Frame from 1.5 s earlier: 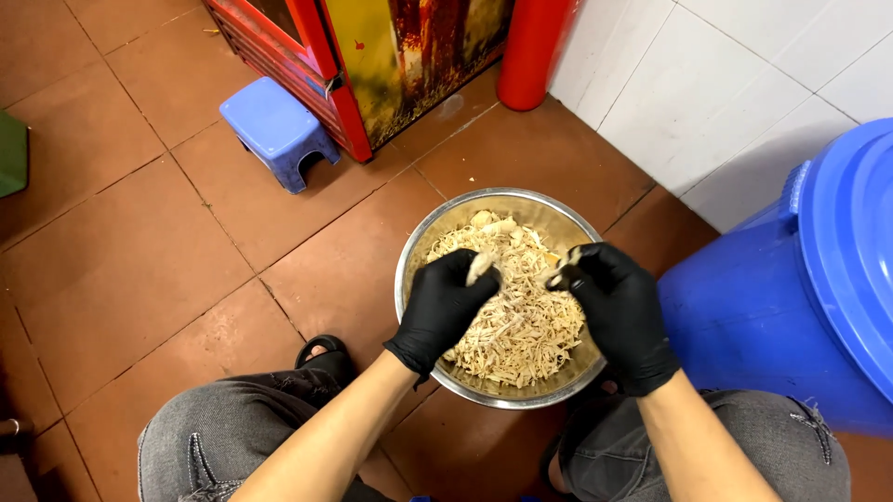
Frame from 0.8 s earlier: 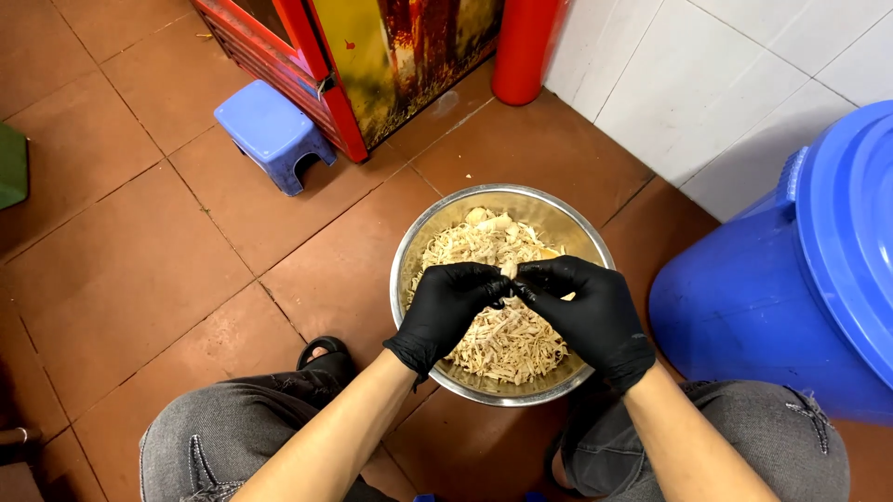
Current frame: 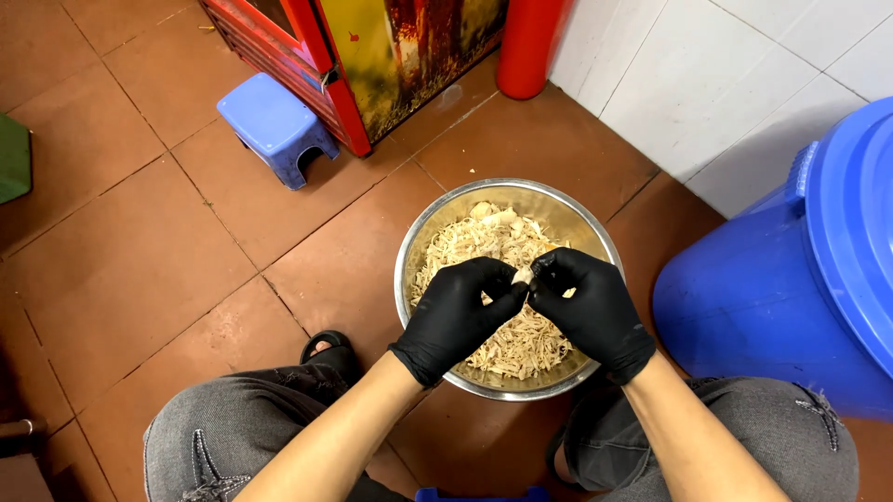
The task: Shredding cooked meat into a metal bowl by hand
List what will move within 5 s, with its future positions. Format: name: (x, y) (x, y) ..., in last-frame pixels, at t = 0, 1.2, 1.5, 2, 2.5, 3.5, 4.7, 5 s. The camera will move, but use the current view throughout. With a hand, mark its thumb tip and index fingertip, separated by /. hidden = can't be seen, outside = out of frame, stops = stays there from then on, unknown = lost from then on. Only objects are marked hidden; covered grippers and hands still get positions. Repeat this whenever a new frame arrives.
left hand: (524, 290)/(514, 286) (511, 280)/(503, 268) (513, 280)/(516, 254) (531, 340)/(539, 300) (520, 345)/(557, 301) (518, 310)/(532, 280) (512, 283)/(506, 269) (510, 286)/(507, 278)
right hand: (526, 285)/(534, 275) (535, 275)/(547, 263) (528, 274)/(521, 247) (544, 242)/(502, 277) (579, 222)/(594, 260) (527, 270)/(534, 242) (515, 274)/(526, 265) (516, 278)/(525, 268)

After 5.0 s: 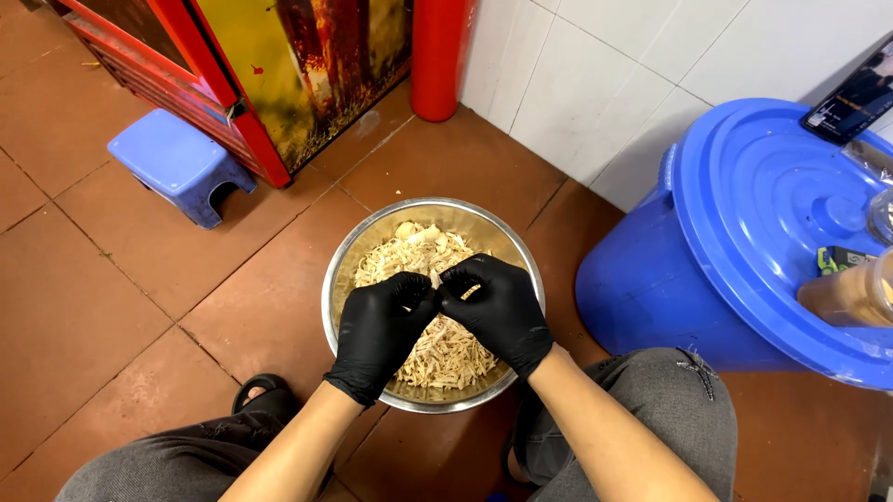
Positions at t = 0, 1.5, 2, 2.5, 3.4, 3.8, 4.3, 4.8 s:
small pale piece of cooked meat: (435, 283) (408, 268) (438, 284) (416, 268) (428, 279) (445, 294) (461, 290) (461, 297)
left hand: (434, 299)/(430, 292) (419, 280)/(415, 278) (436, 297)/(433, 295) (419, 274)/(420, 275) (432, 294)/(429, 304) (450, 308)/(444, 314) (464, 308)/(458, 301) (456, 300)/(459, 295)
right hand: (438, 291)/(444, 280) (451, 280)/(453, 262) (438, 301)/(448, 278) (456, 286)/(458, 267) (455, 280)/(456, 267) (458, 305)/(463, 292) (463, 300)/(468, 283) (475, 295)/(475, 279)

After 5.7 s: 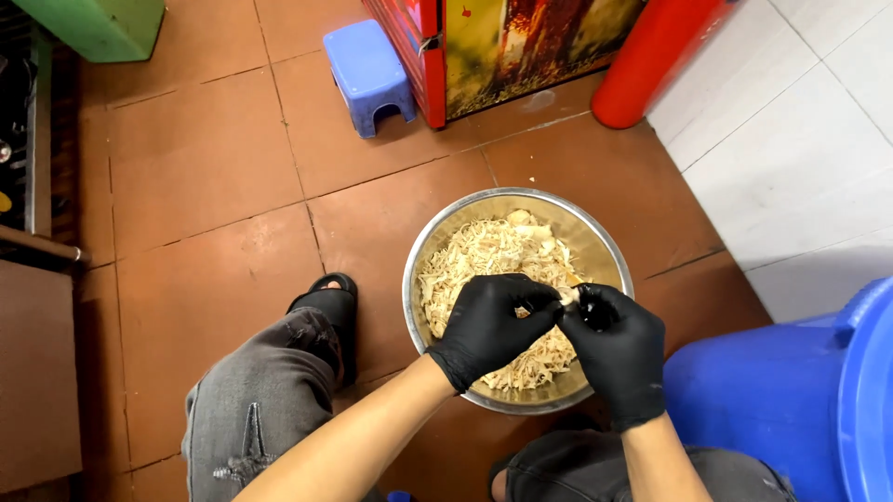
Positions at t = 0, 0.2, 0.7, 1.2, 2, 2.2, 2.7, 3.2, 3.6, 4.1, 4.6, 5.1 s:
small pale piece of cooked meat: (567, 296) (557, 267) (539, 290) (511, 278) hidden hidden hidden hidden hidden hidden hidden hidden
flat pale piece of cooked meat: hidden hidden hidden hidden (524, 225) (532, 245) (565, 269) (581, 274) (587, 275) (577, 264) (583, 285) (580, 266)
left hand: (558, 304)/(561, 296) (549, 275)/(546, 266) (562, 298)/(550, 281) (519, 283)/(526, 265) (515, 248)/(517, 242) (516, 261)/(512, 252) (560, 282)/(558, 276) (577, 289)/(571, 300) (576, 285)/(574, 290) (568, 268)/(565, 254) (587, 296)/(578, 294) (573, 274)/(564, 266)
right hand: (564, 313)/(579, 296) (583, 277)/(589, 258) (557, 306)/(564, 289) (571, 290)/(576, 279) (527, 245)/(535, 227) (535, 265)/(557, 250) (565, 294)/(573, 273) (580, 296)/(596, 283) (604, 270)/(612, 260) (579, 281)/(587, 269) (575, 295)/(588, 285) (599, 274)/(601, 268)

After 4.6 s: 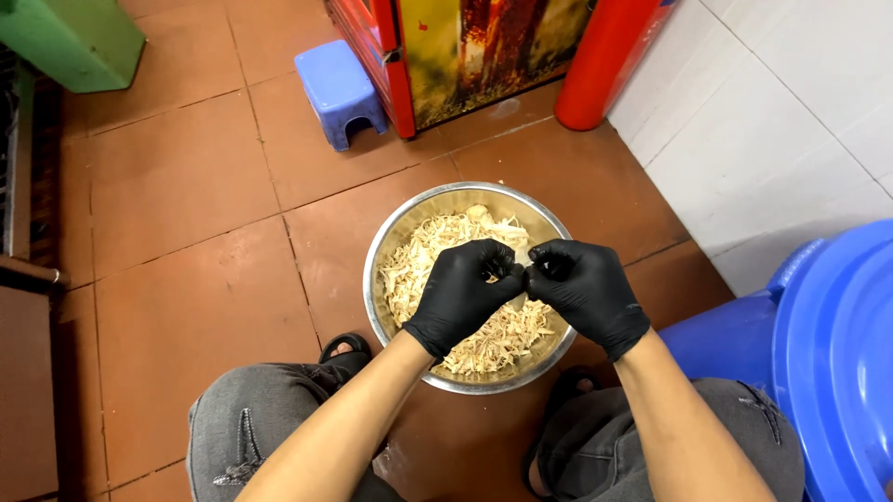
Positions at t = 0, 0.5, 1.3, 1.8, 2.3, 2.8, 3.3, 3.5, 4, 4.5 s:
flat pale piece of cooked meat: (522, 265) (517, 247) (510, 249) (499, 243) (501, 250) (500, 250) (490, 241) (502, 247) (495, 239) (505, 261)
left hand: (522, 273)/(514, 272) (508, 253)/(501, 247) (514, 269)/(509, 268) (500, 260)/(494, 260) (508, 269)/(500, 262) (507, 269)/(499, 268) (499, 255)/(490, 259) (504, 259)/(489, 270) (487, 242)/(487, 244) (503, 265)/(497, 255)
right hand: (518, 276)/(530, 266) (536, 254)/(538, 249) (517, 267)/(525, 254) (523, 270)/(527, 259) (512, 269)/(521, 260) (518, 270)/(524, 257) (538, 264)/(543, 244) (511, 272)/(519, 256) (549, 250)/(556, 244) (513, 270)/(520, 254)

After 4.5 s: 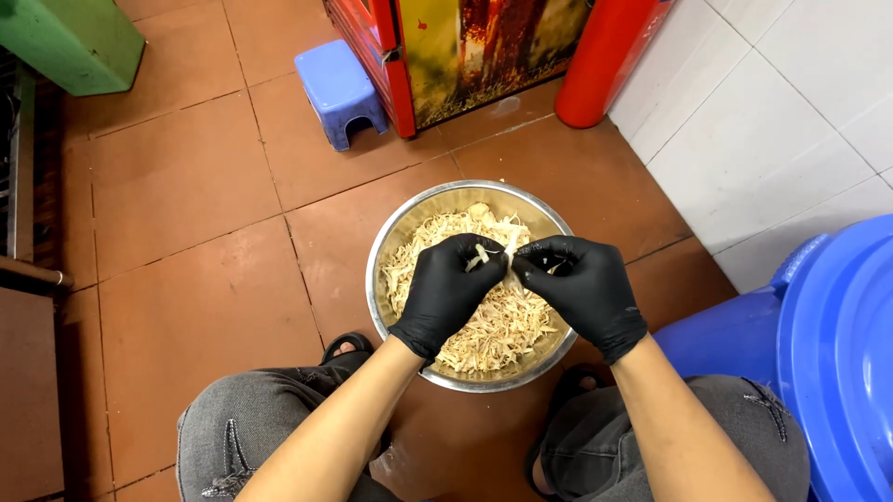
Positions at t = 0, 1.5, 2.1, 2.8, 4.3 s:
left hand: (506, 263)/(500, 253) (514, 263)/(507, 252) (498, 254)/(493, 254) (514, 279)/(506, 277) (511, 261)/(508, 252)
right hand: (516, 267)/(523, 252) (525, 253)/(525, 246) (553, 245)/(561, 235) (518, 270)/(524, 259) (524, 261)/(530, 251)

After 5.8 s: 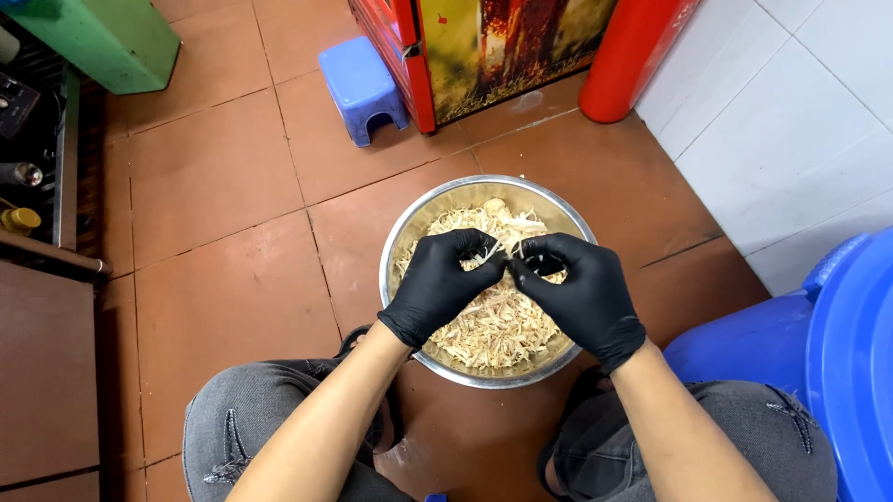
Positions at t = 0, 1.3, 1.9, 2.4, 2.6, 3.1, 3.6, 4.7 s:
flat pale piece of cooked meat: (502, 252) (478, 251) hidden hidden hidden hidden hidden hidden
rounded chunk of cooked meat: hidden (541, 265) (532, 264) (506, 254) (503, 251) (470, 271) hidden (471, 293)
elongated pale piece of cooked meat: hidden hidden hidden hidden hidden (521, 227) (508, 231) (482, 259)
left hand: (503, 259)/(496, 253) (479, 264)/(478, 253) (463, 251)/(471, 238) (500, 256)/(491, 231) (501, 251)/(492, 235) (481, 275)/(468, 255) (498, 246)/(496, 243) (474, 243)/(479, 243)
right hand: (514, 268)/(525, 251) (566, 256)/(569, 249) (511, 280)/(539, 260) (494, 280)/(509, 259) (502, 273)/(513, 227) (522, 244)/(520, 215) (504, 237)/(516, 220) (559, 247)/(560, 238)

